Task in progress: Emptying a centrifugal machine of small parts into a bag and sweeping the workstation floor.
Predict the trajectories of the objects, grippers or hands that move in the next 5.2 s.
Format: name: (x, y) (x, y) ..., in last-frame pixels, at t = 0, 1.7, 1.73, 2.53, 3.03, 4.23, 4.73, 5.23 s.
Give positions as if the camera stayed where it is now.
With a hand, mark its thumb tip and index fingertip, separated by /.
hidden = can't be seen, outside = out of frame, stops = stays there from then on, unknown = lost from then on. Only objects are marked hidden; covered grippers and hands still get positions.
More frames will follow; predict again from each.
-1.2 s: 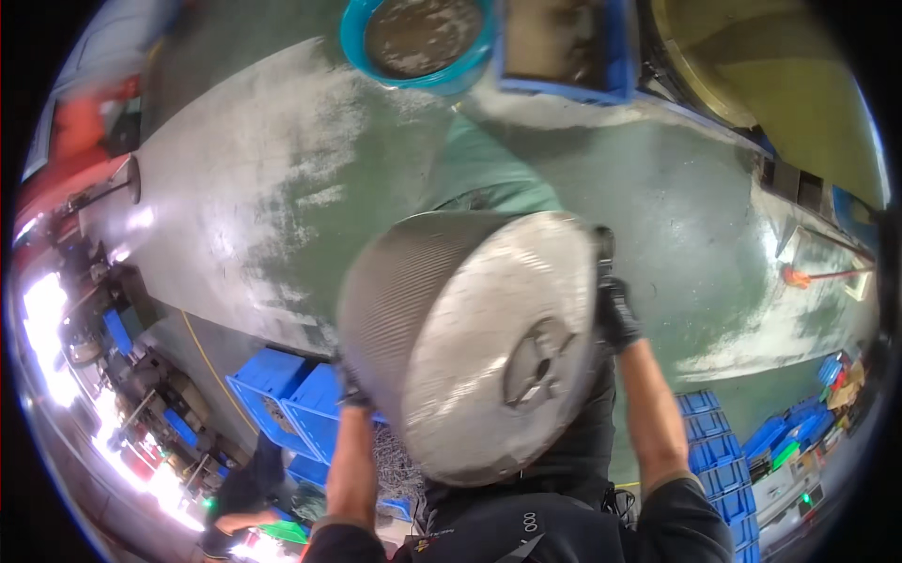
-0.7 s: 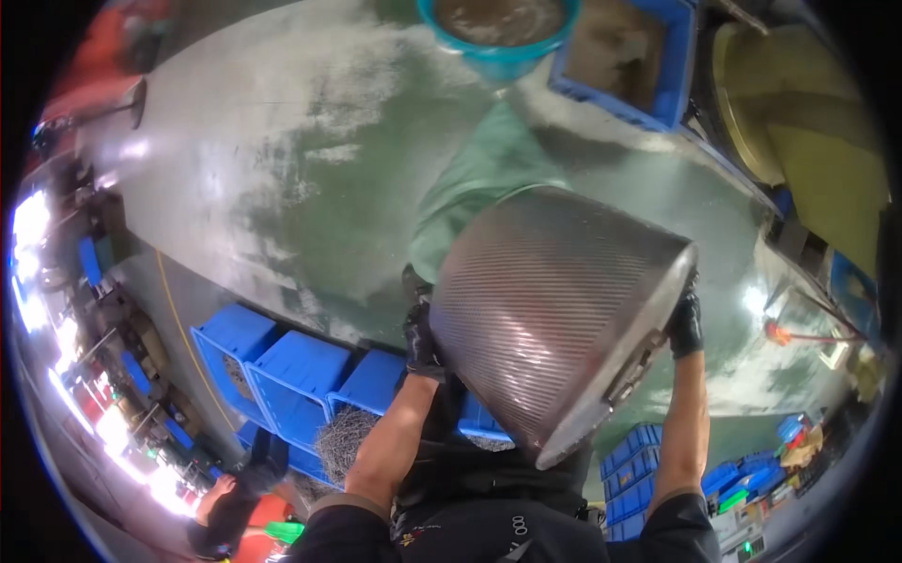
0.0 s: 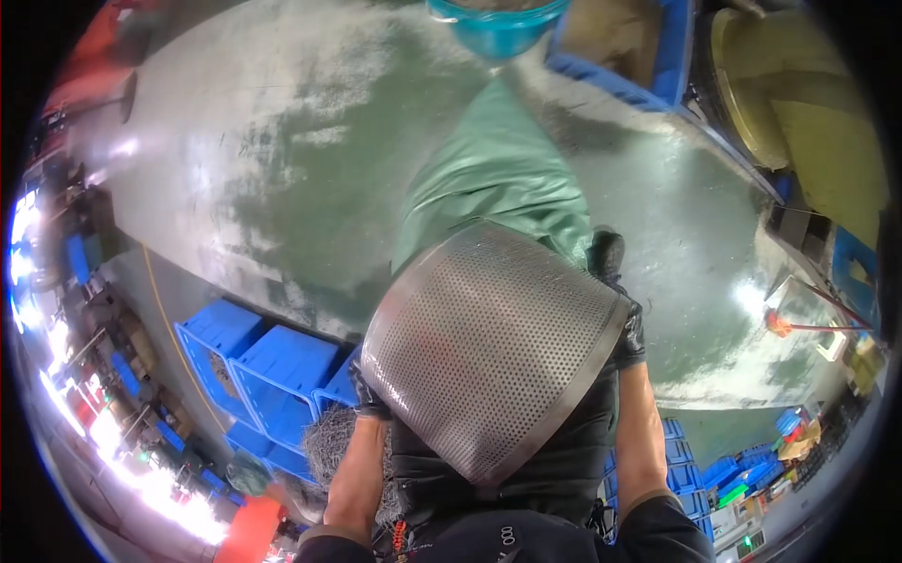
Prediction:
perforated steel basket: (490, 349) (500, 327) (501, 326) (577, 269) (592, 255) (526, 322) (550, 297) (563, 301)
green woven bag: (493, 176) (498, 165) (500, 162) (444, 222) (463, 212) (417, 236) (423, 234) (427, 235)
left hand: (387, 357)/(386, 343) (417, 342)/(434, 331) (421, 345)/(435, 334) (485, 353)/(479, 344) (521, 332)/(523, 314) (463, 345)/(463, 332) (464, 323)/(465, 311) (462, 338)/(470, 322)
right hand: (613, 307)/(607, 296) (625, 229)/(617, 236) (627, 230)/(617, 233) (705, 281)/(685, 278) (704, 248)/(686, 246) (651, 385)/(658, 363) (686, 345)/(689, 328) (701, 335)/(699, 309)

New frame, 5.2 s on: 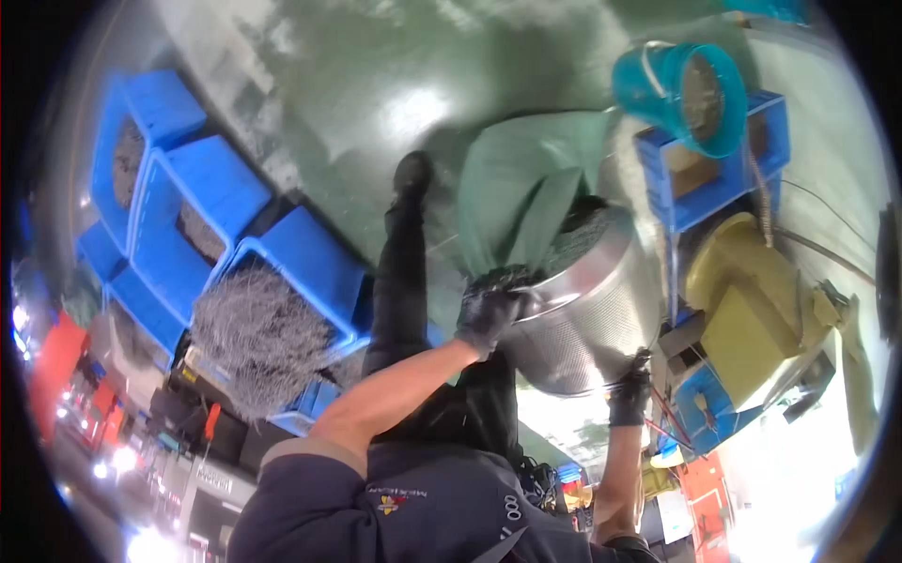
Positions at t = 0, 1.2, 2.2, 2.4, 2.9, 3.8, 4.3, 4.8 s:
perforated steel basket: (581, 298) (576, 288) (623, 381) (614, 370) (630, 422) (757, 494) (813, 407) (800, 360)
green woven bag: (524, 183) (553, 214) (602, 254) stops
left hand: (498, 281)/(510, 272) (531, 313)/(546, 304) (622, 427)/(622, 422) (622, 423)/(620, 416) (623, 408)/(624, 392) (793, 495)/(791, 489) (839, 399)/(835, 400) (825, 338)/(819, 341)
right hand: (638, 364)/(638, 349) (611, 326)/(598, 331) (637, 443)/(636, 429) (636, 426)/(633, 414) (633, 450)/(634, 444) (749, 519)/(755, 512) (812, 424)/(819, 418) (806, 368)/(810, 363)

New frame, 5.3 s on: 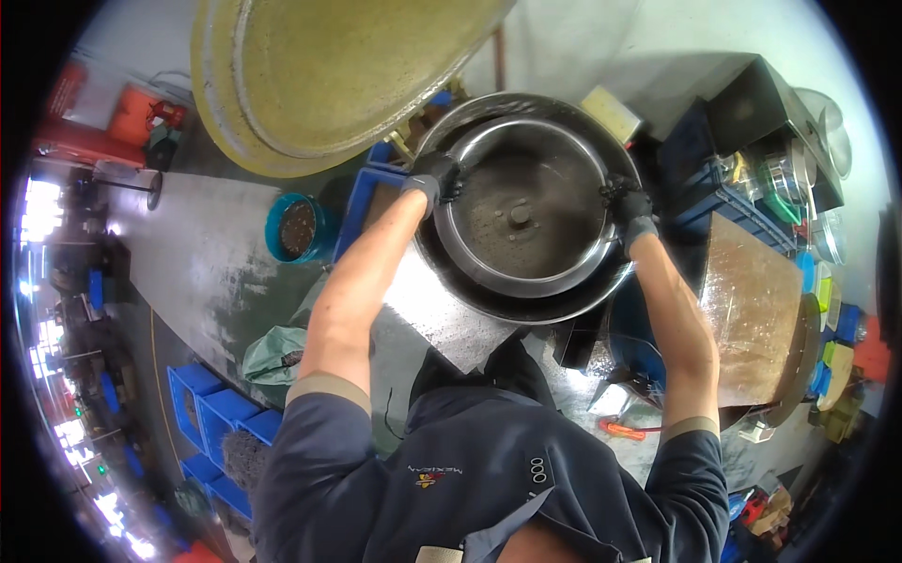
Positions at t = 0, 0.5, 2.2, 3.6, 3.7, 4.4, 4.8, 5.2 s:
perforated steel basket: (527, 205) (520, 211) (517, 217) (507, 205) (519, 207) (515, 214) stops
left hand: (447, 165)/(452, 173) (463, 164)/(454, 163) (469, 215)/(470, 226) (485, 139)/(487, 116) (503, 149)/(494, 124) (351, 398)/(349, 394) (370, 486)/(376, 485) (331, 457)/(338, 454)
right hand: (610, 175)/(603, 170) (656, 260)/(656, 246) (595, 437)/(587, 441) (577, 479)/(568, 478) (577, 479)/(566, 478) (607, 464)/(602, 468) (578, 417)/(577, 424) (457, 414)/(463, 422)

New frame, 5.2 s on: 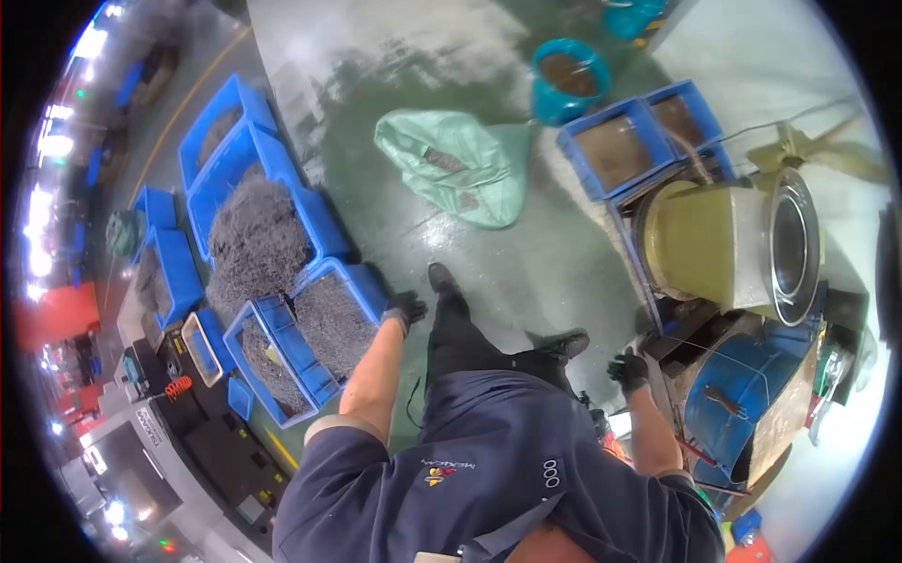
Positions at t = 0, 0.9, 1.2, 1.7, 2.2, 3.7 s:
green woven bag: (455, 165) (470, 189) (472, 180) (472, 180) (472, 180) (493, 191)
handful of small metal parts: (467, 201) (467, 201) (488, 216) (491, 220) (489, 204) hidden
left hand: (412, 290)/(422, 293) (464, 213)/(467, 217) (468, 208)/(468, 208) (497, 227)/(496, 225) (452, 209)/(453, 211) (425, 207)/(424, 207)
right hand: (629, 346)/(617, 357) (510, 215)/(499, 224) (491, 227)/(494, 229) (499, 223)/(493, 222) (500, 200)/(491, 198) (568, 228)/(563, 232)

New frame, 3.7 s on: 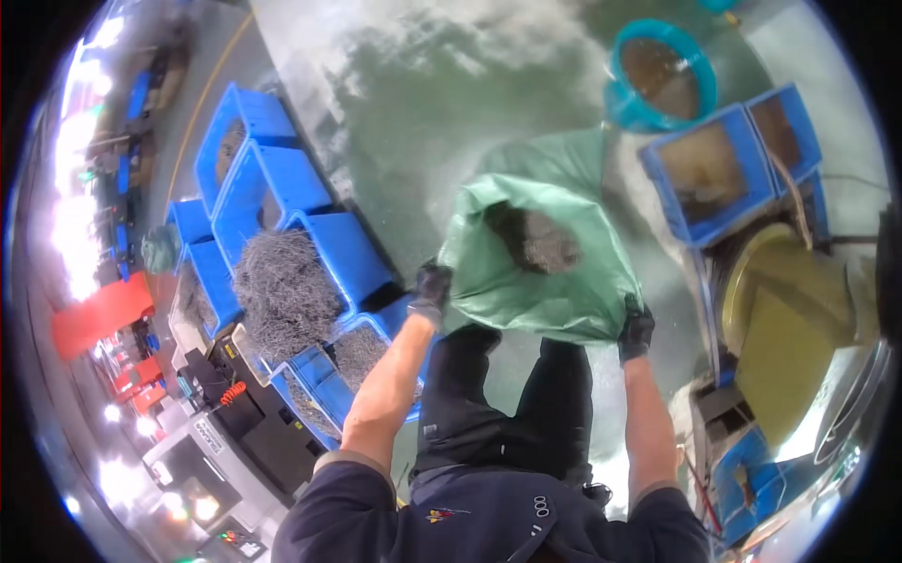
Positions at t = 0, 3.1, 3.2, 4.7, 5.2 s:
green woven bag: (538, 246) (361, 163) (352, 165) (343, 202) (343, 202)
red and orange broom: (641, 561) (641, 561) (641, 561) (699, 532) (665, 527)
long-handled metal dustpan: (663, 481) (663, 481) (663, 481) (692, 508) (679, 489)
left hand: (448, 268)/(448, 264) (364, 219)/(366, 224) (379, 227)/(379, 230) (707, 513)/(713, 498) (680, 503)/(682, 503)
right hand: (633, 299)/(626, 297) (588, 412)/(574, 418) (587, 428)/(572, 438) (714, 516)/(716, 513) (662, 540)/(663, 538)

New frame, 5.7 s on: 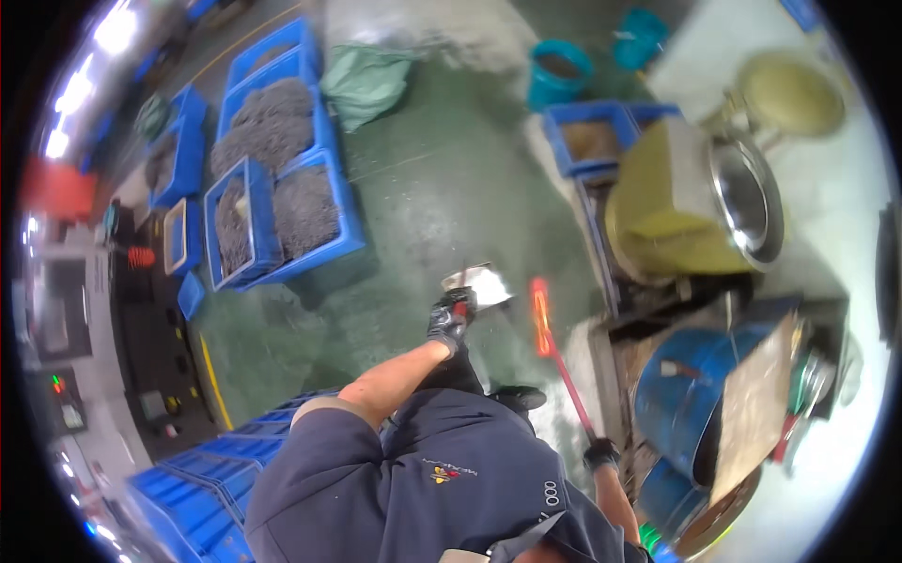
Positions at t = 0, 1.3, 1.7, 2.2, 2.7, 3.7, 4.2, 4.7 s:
red and orange broom: (567, 377) (522, 168) (536, 139) (503, 162) (487, 191) (508, 160) (456, 142) (437, 128)
long-handled metal dustpan: (476, 289) (408, 162) (431, 144) (392, 144) (386, 154) (422, 130) (433, 92) (433, 99)
left hand: (463, 299)/(467, 294) (372, 228)/(376, 232) (367, 175)/(370, 179) (347, 149)/(350, 154) (341, 148)/(345, 155) (383, 122)/(388, 130) (427, 114)/(426, 122) (420, 123)/(420, 127)
right hand: (590, 448)/(595, 447) (605, 173)/(615, 180) (590, 186)/(597, 200) (522, 226)/(507, 241) (499, 261)/(487, 283) (509, 222)/(489, 240) (418, 204)/(401, 206) (395, 187)/(376, 200)

